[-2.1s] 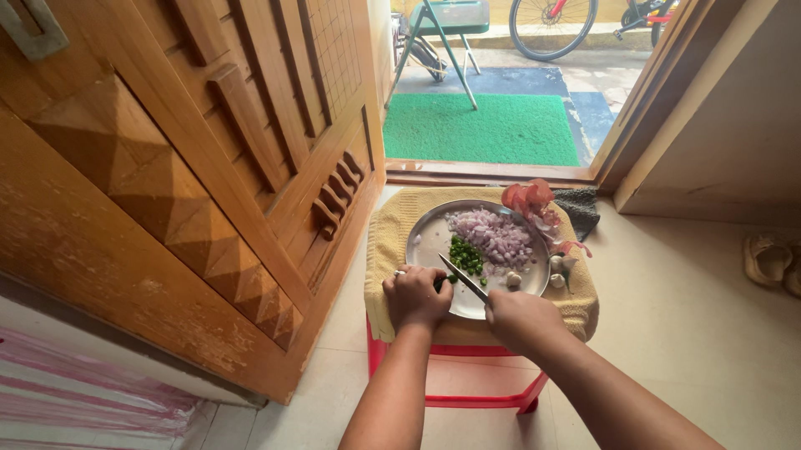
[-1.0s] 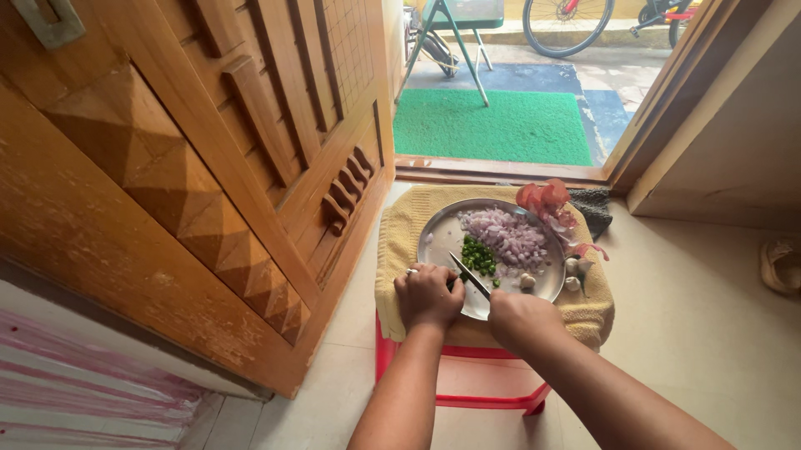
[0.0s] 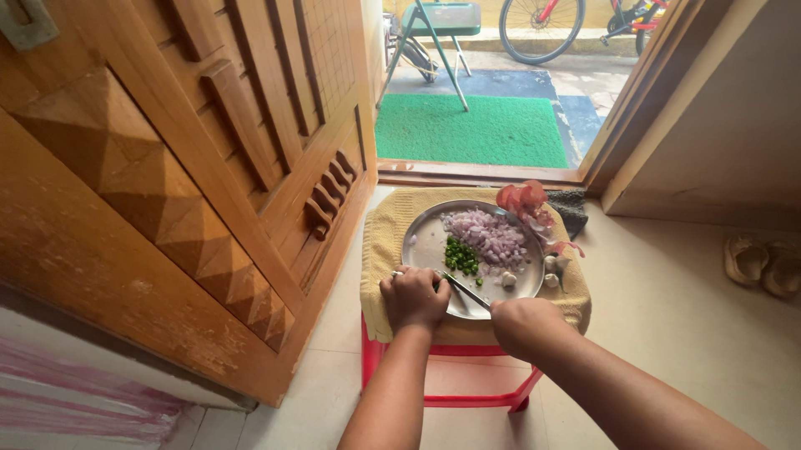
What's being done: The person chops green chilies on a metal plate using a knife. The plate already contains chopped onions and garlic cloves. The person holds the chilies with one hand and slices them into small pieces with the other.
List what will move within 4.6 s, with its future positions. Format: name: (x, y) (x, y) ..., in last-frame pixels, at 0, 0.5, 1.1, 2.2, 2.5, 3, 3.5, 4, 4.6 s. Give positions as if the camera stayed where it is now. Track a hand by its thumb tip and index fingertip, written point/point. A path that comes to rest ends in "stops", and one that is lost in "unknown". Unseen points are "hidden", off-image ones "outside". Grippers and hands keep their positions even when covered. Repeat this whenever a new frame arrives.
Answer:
red-handled kitchen knife: (471, 294) (484, 273) (471, 263) (463, 271) (462, 275) (462, 279) (481, 296) (477, 289) (470, 282)
left hand: (442, 279)/(436, 285) (445, 280)/(435, 282) (445, 274)/(438, 274) (443, 275)/(440, 269) (446, 274)/(439, 277) (442, 274)/(436, 280) (446, 278)/(440, 279) (442, 281)/(438, 272) (439, 277)/(435, 274)
right hand: (508, 324)/(506, 320) (513, 304)/(519, 285) (492, 292)/(506, 290) (482, 294)/(493, 298) (481, 299)/(492, 304) (484, 306)/(495, 311) (507, 323)/(517, 327) (504, 312)/(513, 318) (489, 305)/(503, 310)

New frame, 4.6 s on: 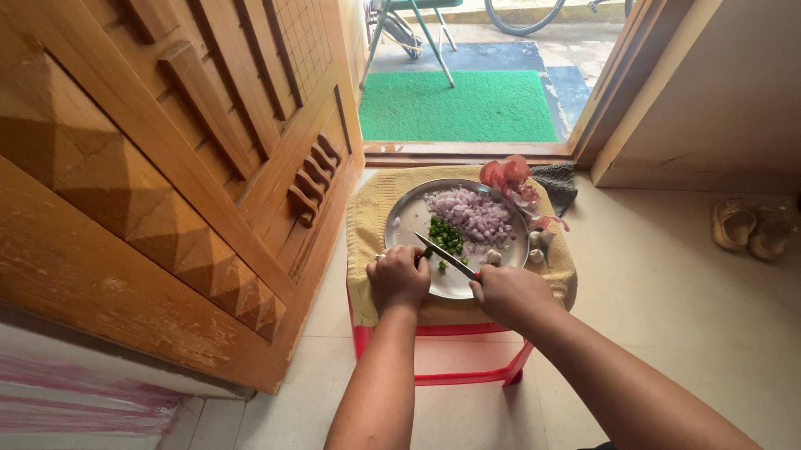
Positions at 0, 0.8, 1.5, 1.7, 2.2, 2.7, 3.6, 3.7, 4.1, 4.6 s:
right hand: (472, 283)/(486, 287) (473, 286)/(486, 288) (466, 288)/(479, 293) (481, 299)/(493, 306) (492, 289)/(500, 295) (476, 285)/(487, 290) (469, 286)/(482, 293) (478, 291)/(490, 300) (490, 286)/(501, 293) (473, 287)/(488, 289)

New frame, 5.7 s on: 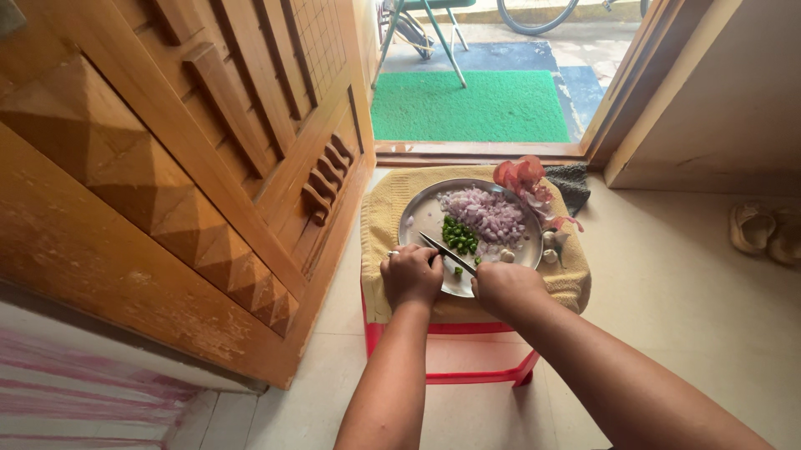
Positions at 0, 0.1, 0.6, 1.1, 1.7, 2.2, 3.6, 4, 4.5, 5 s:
red-handled kitchen knife: (456, 259) (454, 259) (455, 265) (465, 274) (475, 284) (467, 260) (455, 261) (465, 271) (473, 265) (471, 274)
right hand: (476, 282)/(489, 287) (475, 283)/(488, 287) (477, 287)/(488, 296) (489, 300)/(503, 306) (506, 312)/(518, 316) (495, 282)/(506, 287) (476, 286)/(490, 294) (489, 298)/(502, 307) (500, 288)/(510, 294) (493, 297)/(510, 303)

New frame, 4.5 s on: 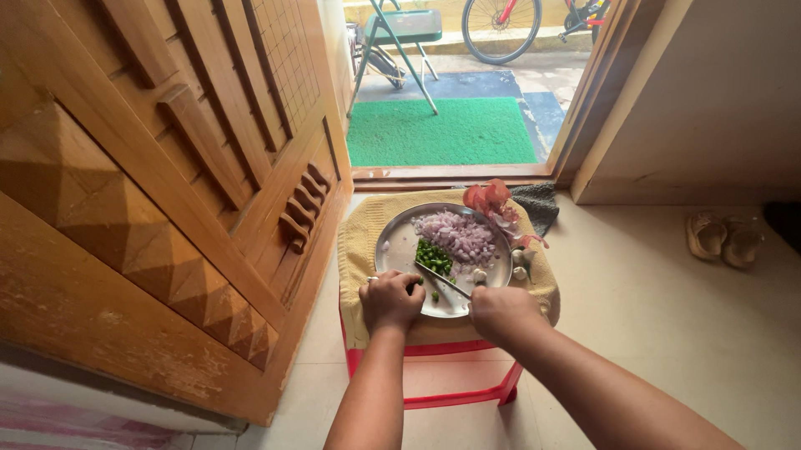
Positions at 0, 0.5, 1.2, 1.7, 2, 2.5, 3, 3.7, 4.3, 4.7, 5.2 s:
red-handled kitchen knife: (449, 284) (447, 293) (435, 287) (453, 295) (454, 288) (450, 295) (433, 284) (460, 294) (452, 296) (445, 294) (443, 286)
right hand: (476, 305)/(486, 310) (469, 314)/(487, 320) (458, 309)/(472, 315) (480, 320)/(491, 325) (478, 308)/(491, 315) (472, 318)/(487, 326) (459, 307)/(466, 312) (481, 319)/(496, 327) (477, 321)/(493, 328) (475, 316)/(481, 323) (465, 307)/(480, 313)

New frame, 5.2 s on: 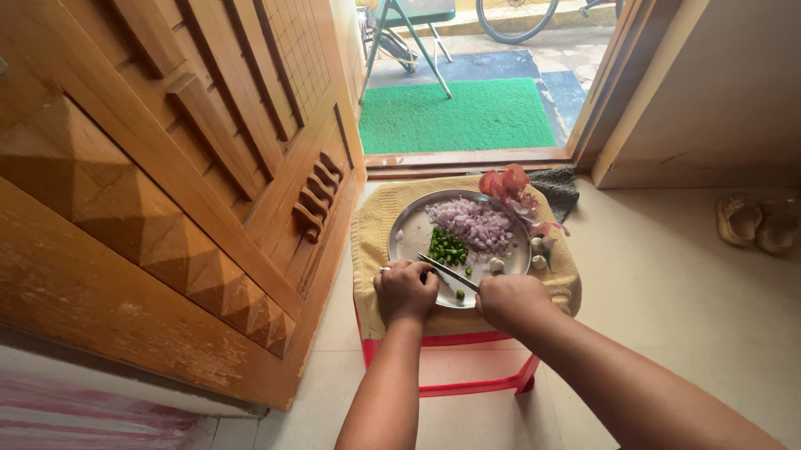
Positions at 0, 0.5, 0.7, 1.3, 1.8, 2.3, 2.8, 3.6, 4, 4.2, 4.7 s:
red-handled kitchen knife: (457, 276) (457, 277) (449, 273) (462, 290) (460, 280) (462, 285) (456, 282) (463, 290) (458, 290) (461, 290) (487, 271)
left hand: (430, 272)/(428, 271) (428, 268)/(428, 267) (428, 268)/(429, 268) (428, 267)/(422, 273) (427, 272)/(415, 260) (428, 268)/(408, 254) (427, 269)/(407, 257) stops
right hand: (480, 298)/(495, 303) (477, 301)/(493, 308) (471, 297)/(485, 304) (487, 319)/(503, 326) (494, 304)/(501, 310) (485, 308)/(502, 318) (481, 307)/(497, 314) (486, 313)/(504, 321) (483, 314)/(498, 319) (488, 315)/(503, 319) (521, 295)/(534, 298)

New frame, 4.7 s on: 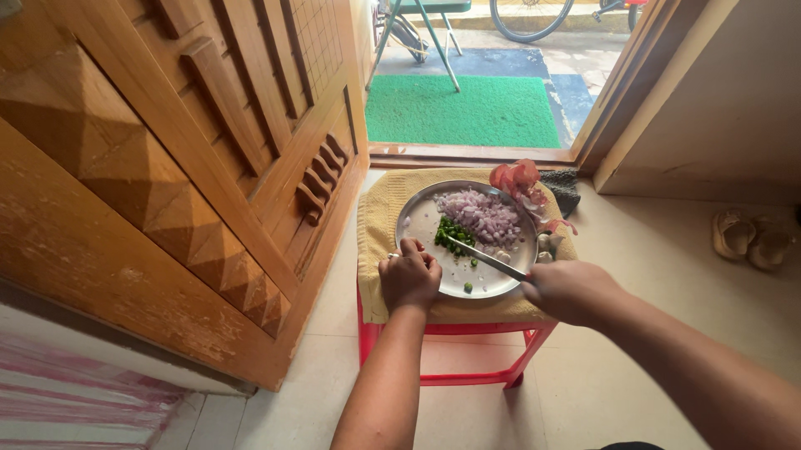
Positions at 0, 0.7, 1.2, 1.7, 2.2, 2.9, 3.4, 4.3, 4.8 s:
red-handled kitchen knife: (496, 262) (498, 247) (504, 258) (491, 250) (485, 259) (498, 280) (510, 270) (515, 274) (483, 268)
left hand: (432, 260)/(417, 247) (429, 259)/(420, 241) (442, 265)/(438, 262) (446, 270)/(440, 274) stops
right hand: (529, 288)/(541, 292) (531, 268)/(545, 272) (525, 282)/(540, 295) (516, 275)/(527, 291) (510, 280)/(526, 295) (525, 302)/(541, 318) (539, 290)/(557, 307) (544, 294)/(559, 309) (504, 291)/(520, 305)

